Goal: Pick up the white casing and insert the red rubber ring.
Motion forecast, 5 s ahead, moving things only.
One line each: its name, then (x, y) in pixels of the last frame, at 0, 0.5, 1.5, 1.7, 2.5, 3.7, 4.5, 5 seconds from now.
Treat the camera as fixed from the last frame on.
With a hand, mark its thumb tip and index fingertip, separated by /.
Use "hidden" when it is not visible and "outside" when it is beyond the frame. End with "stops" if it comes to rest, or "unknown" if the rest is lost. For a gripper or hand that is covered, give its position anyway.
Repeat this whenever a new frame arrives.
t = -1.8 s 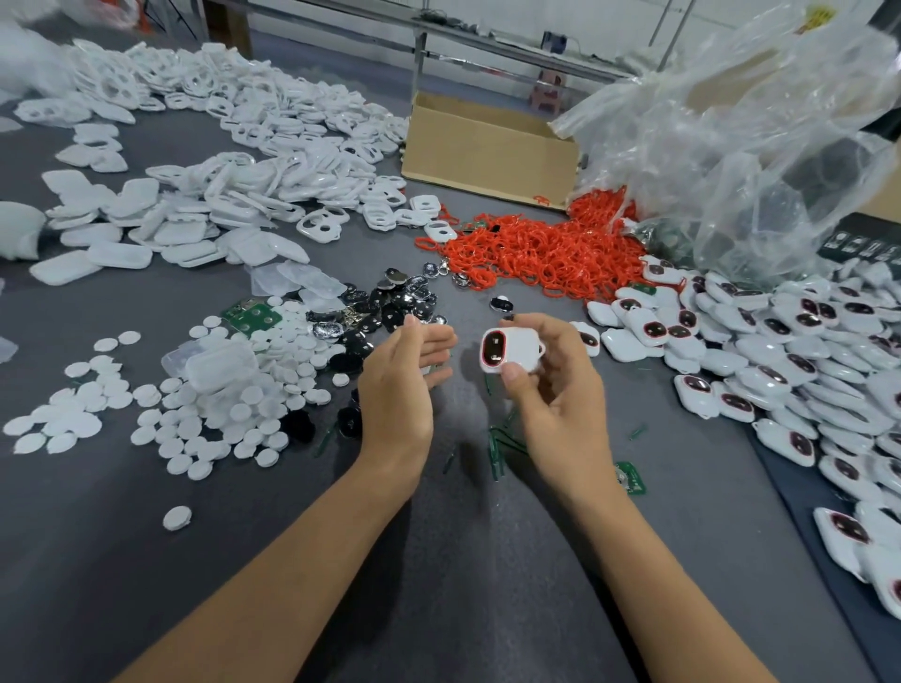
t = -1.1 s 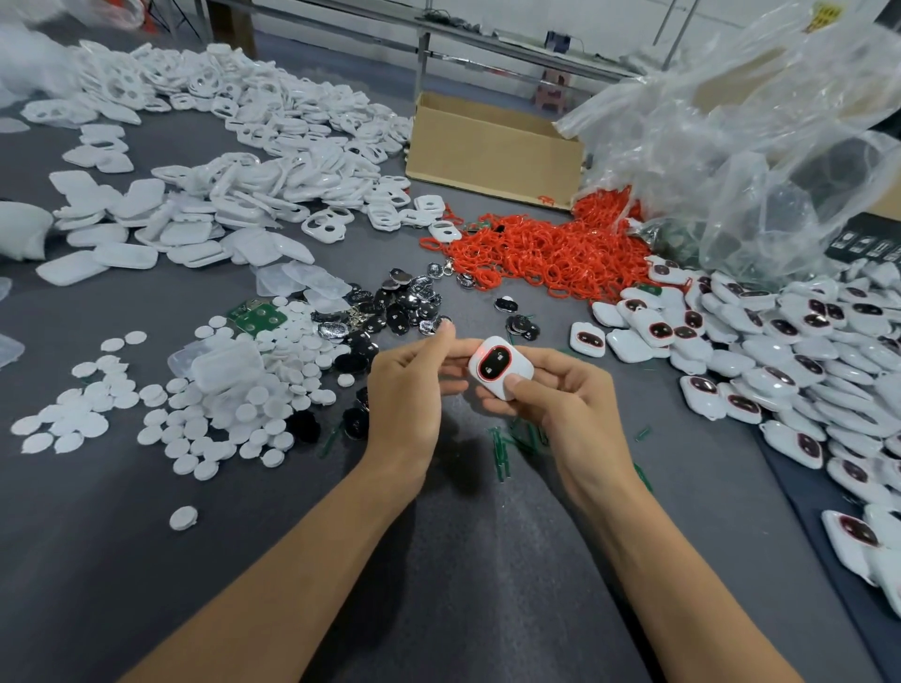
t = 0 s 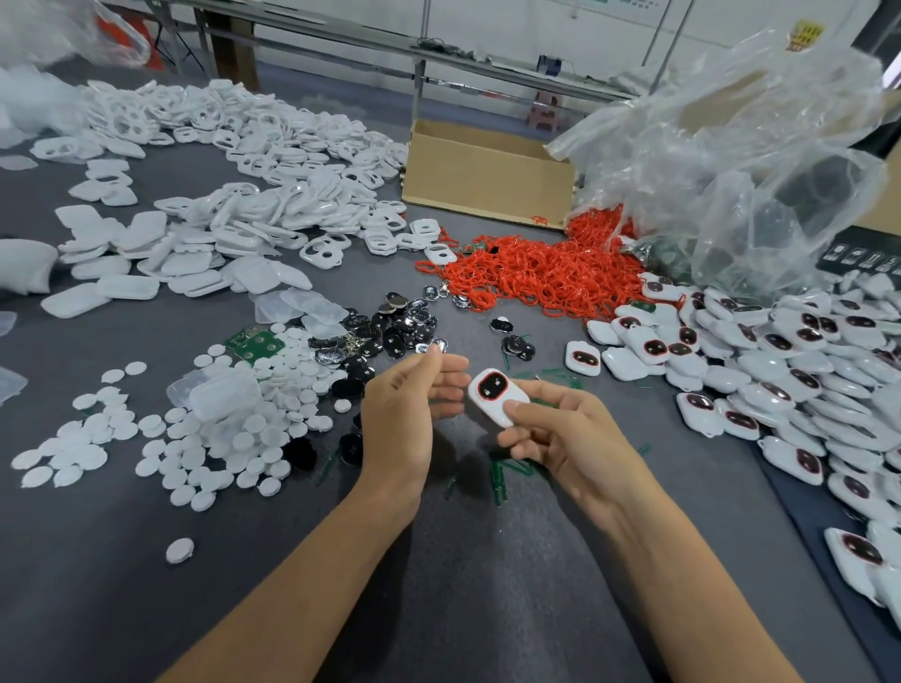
assembled white device with red-rimmed lens: (498, 397) (711, 351) stops
white front casing: (322, 253) (322, 253) (335, 258) (429, 291) (444, 371) (453, 376) (463, 396) (449, 391)
red rubber ring: hidden hidden hidden hidden hidden (513, 387) (515, 386) (494, 387)
right hand: (499, 410)/(488, 390) (549, 385)/(545, 340) (338, 257)/(358, 271) (417, 269)/(431, 300) (495, 283)/(507, 251) (512, 378)/(514, 364) (518, 372)/(508, 368) (507, 377)/(501, 342)

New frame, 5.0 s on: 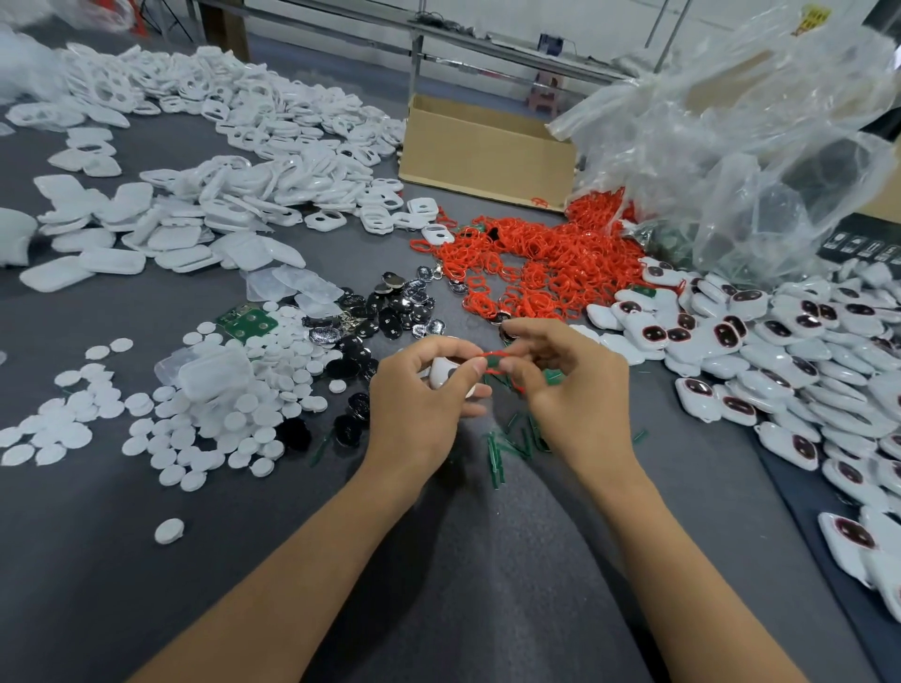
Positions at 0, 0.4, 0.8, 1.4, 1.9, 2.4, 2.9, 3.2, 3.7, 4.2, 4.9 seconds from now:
white front casing: (448, 373) (451, 373) (445, 372) (443, 370) (460, 380) (480, 374) (478, 386) (484, 380) (476, 377) stops
red rubber ring: (494, 369) (497, 357) (492, 343) (488, 365) (478, 370) (490, 358) (490, 361) (493, 356) (485, 352) stops
left hand: (480, 361)/(485, 358) (486, 358)/(490, 351) (484, 355)/(494, 351) (480, 353)/(487, 352) (469, 360)/(485, 353) (475, 371)/(499, 343) (469, 355)/(494, 353) (479, 356)/(503, 351) (467, 348)/(490, 341) (459, 347)/(489, 339) (468, 350)/(489, 341)
right hand: (507, 359)/(502, 324) (502, 363)/(486, 333) (498, 354)/(497, 347) (497, 359)/(496, 360) (489, 377)/(485, 351) (489, 379)/(489, 346) (480, 381)/(484, 351) (491, 370)/(486, 331) (489, 362)/(485, 340) (491, 355)/(479, 339) (485, 363)/(479, 338)

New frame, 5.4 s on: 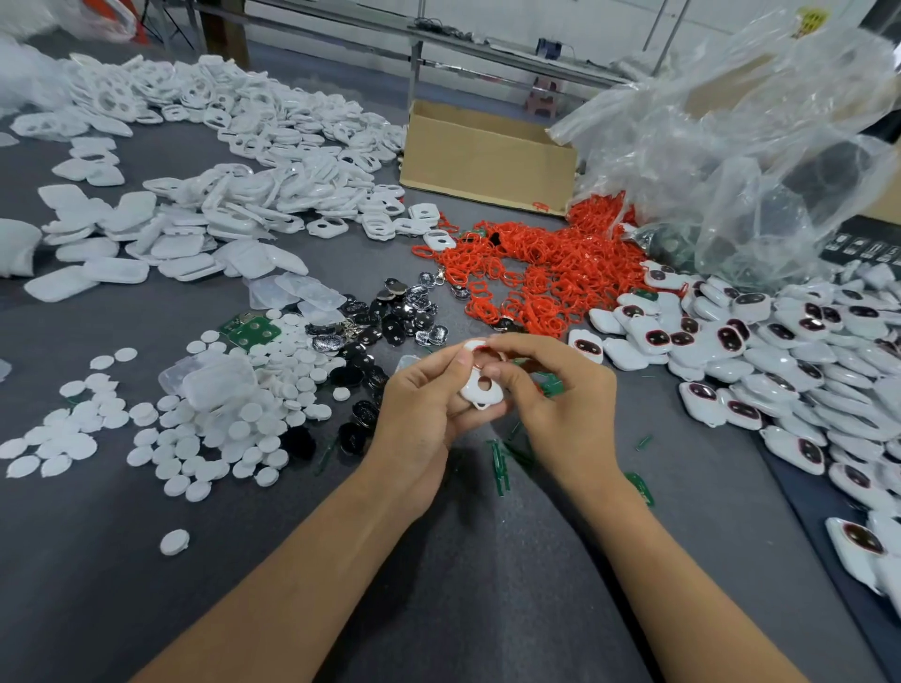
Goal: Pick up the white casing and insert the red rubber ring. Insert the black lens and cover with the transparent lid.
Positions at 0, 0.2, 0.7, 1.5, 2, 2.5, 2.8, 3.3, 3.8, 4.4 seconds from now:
white front casing: (481, 380) (479, 376) (478, 381) (474, 386) (483, 381) (484, 373) (481, 387) (470, 381) (455, 367) (463, 369)
red rubber ring: (487, 355) (484, 353) (482, 356) (480, 359) (487, 359) (489, 357) (481, 379) (476, 371) (459, 361) (466, 362)
black oval lens: hidden hidden hidden hidden hidden hidden hidden (397, 320) (475, 339) (466, 363)
left hand: (468, 354)/(494, 346) (464, 352)/(489, 342) (465, 351)/(490, 345) (473, 355)/(497, 351) (480, 356)/(499, 349) (490, 365)/(494, 345) (476, 374)/(477, 356) (471, 370)/(467, 352) (460, 359)/(454, 340) (463, 365)/(461, 340)
right hand: (492, 363)/(486, 341) (491, 358)/(488, 336) (482, 362)/(481, 340) (486, 371)/(480, 360) (491, 362)/(469, 351) (502, 356)/(486, 348) (437, 316)/(410, 311) (416, 325)/(390, 316) (492, 347)/(468, 323) (476, 381)/(473, 354)

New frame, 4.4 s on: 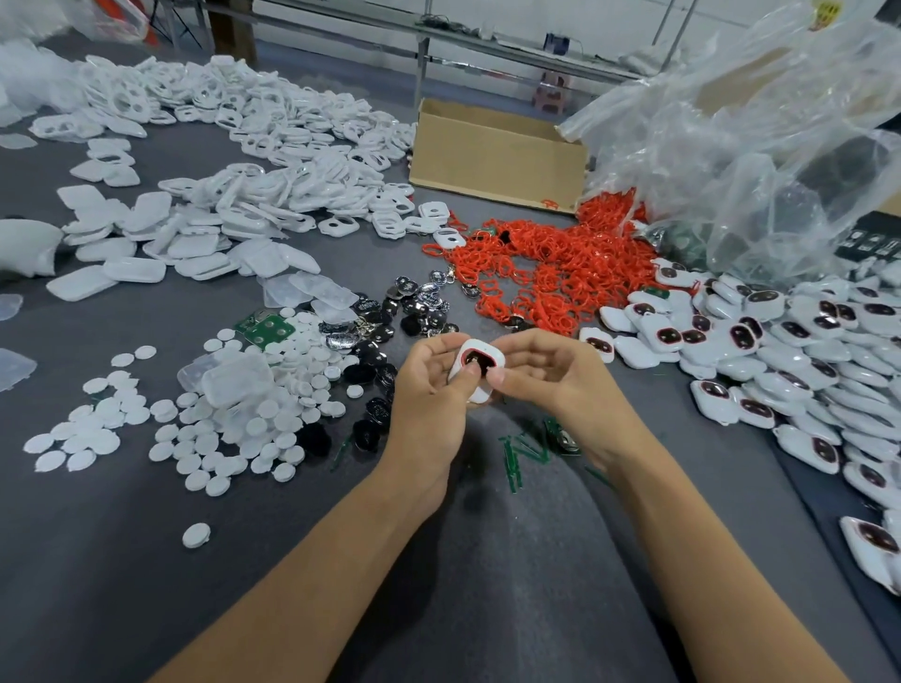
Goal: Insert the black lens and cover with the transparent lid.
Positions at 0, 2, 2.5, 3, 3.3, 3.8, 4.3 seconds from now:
white front casing: (476, 368) (492, 381) (489, 380) stops
small white round button: hidden hidden hidden (462, 331) (495, 379) stops
left hand: (476, 364)/(474, 339) (479, 378)/(496, 358) unknown
right hand: (489, 379)/(486, 352) (509, 352)/(493, 328) (359, 362)/(345, 361) (479, 333)/(456, 327) (507, 378)/(486, 375) (500, 377)/(490, 368) (496, 382)/(498, 369)

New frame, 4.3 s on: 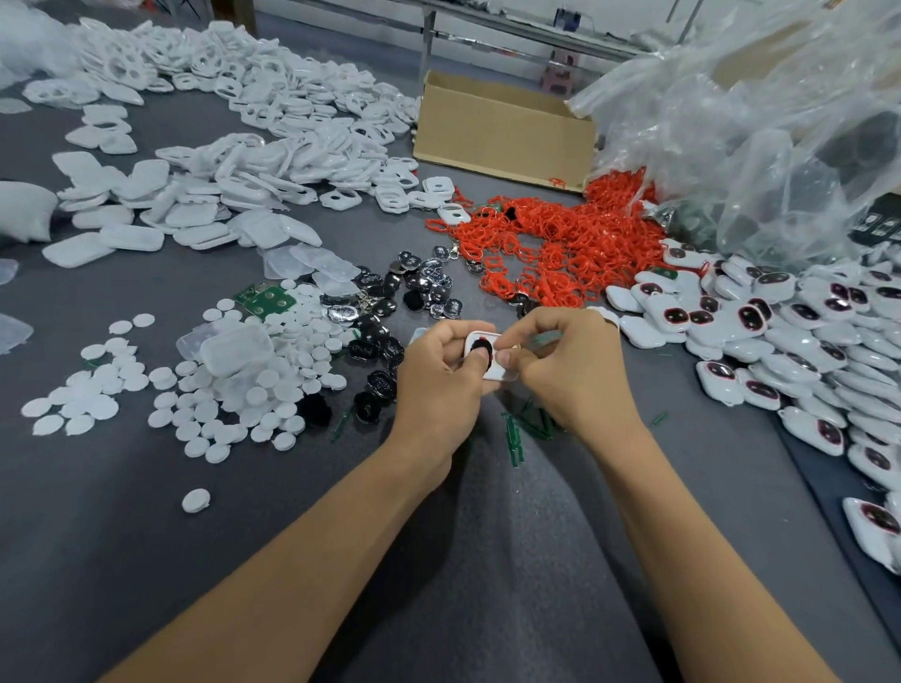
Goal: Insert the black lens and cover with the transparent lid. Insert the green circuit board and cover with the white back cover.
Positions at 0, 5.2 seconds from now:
right hand: (499, 357)/(502, 343) (509, 337)/(505, 326)

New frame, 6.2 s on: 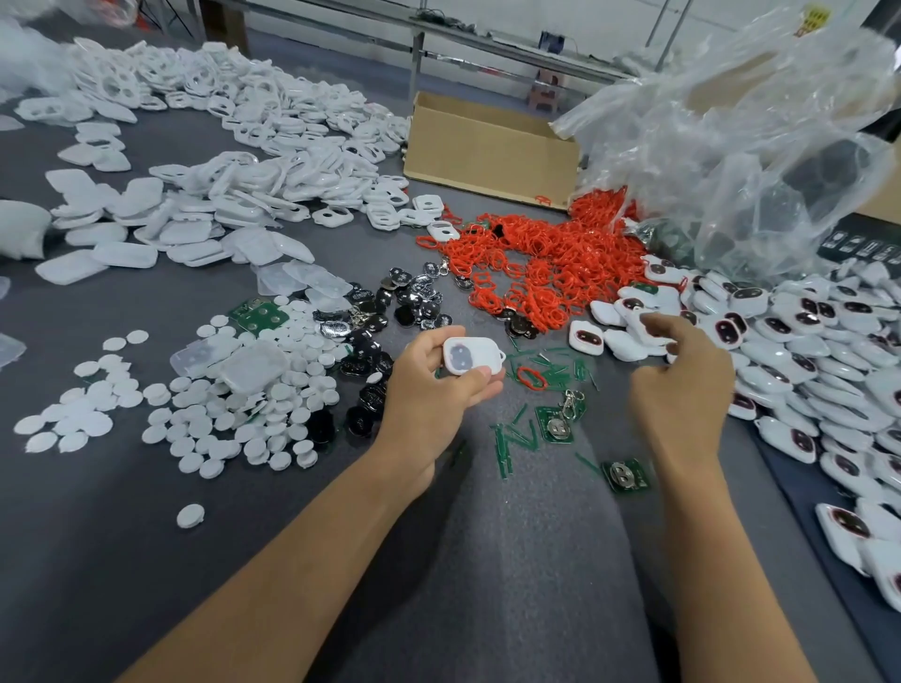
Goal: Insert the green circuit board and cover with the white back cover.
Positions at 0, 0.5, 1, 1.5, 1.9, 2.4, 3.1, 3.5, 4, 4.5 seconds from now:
white front casing: (473, 356) (477, 353) (479, 355) (479, 354) (496, 365) (502, 371) (501, 375) (497, 374) stops
black oval lens: (460, 356) (464, 353) (466, 355) (466, 353) (483, 364) (488, 371) (488, 373) (484, 373) hidden hidden
transparent lid: (472, 355) (476, 352) (477, 353) (477, 353) (495, 364) (500, 371) (500, 373) (495, 373) hidden hidden
green circuit board: (625, 476) (625, 476) (623, 479) (619, 464) (624, 459) (604, 436) (552, 341) (522, 346) (494, 372) (494, 369)
left hand: (486, 374)/(469, 332) (488, 368)/(476, 330) (485, 372)/(475, 333) (486, 373)/(477, 334) (502, 385)/(495, 345) (508, 394)/(501, 352) (513, 400)/(502, 354) (507, 398)/(497, 354) (513, 400)/(501, 353) (504, 393)/(500, 351)
right hand: (665, 380)/(647, 313) (634, 417)/(616, 405) (593, 448)/(641, 464) (626, 480)/(628, 460) (627, 470)/(629, 463) (607, 453)/(619, 442) (558, 350)/(541, 352) (526, 356)/(519, 349) (509, 377)/(506, 366) (520, 377)/(509, 362)

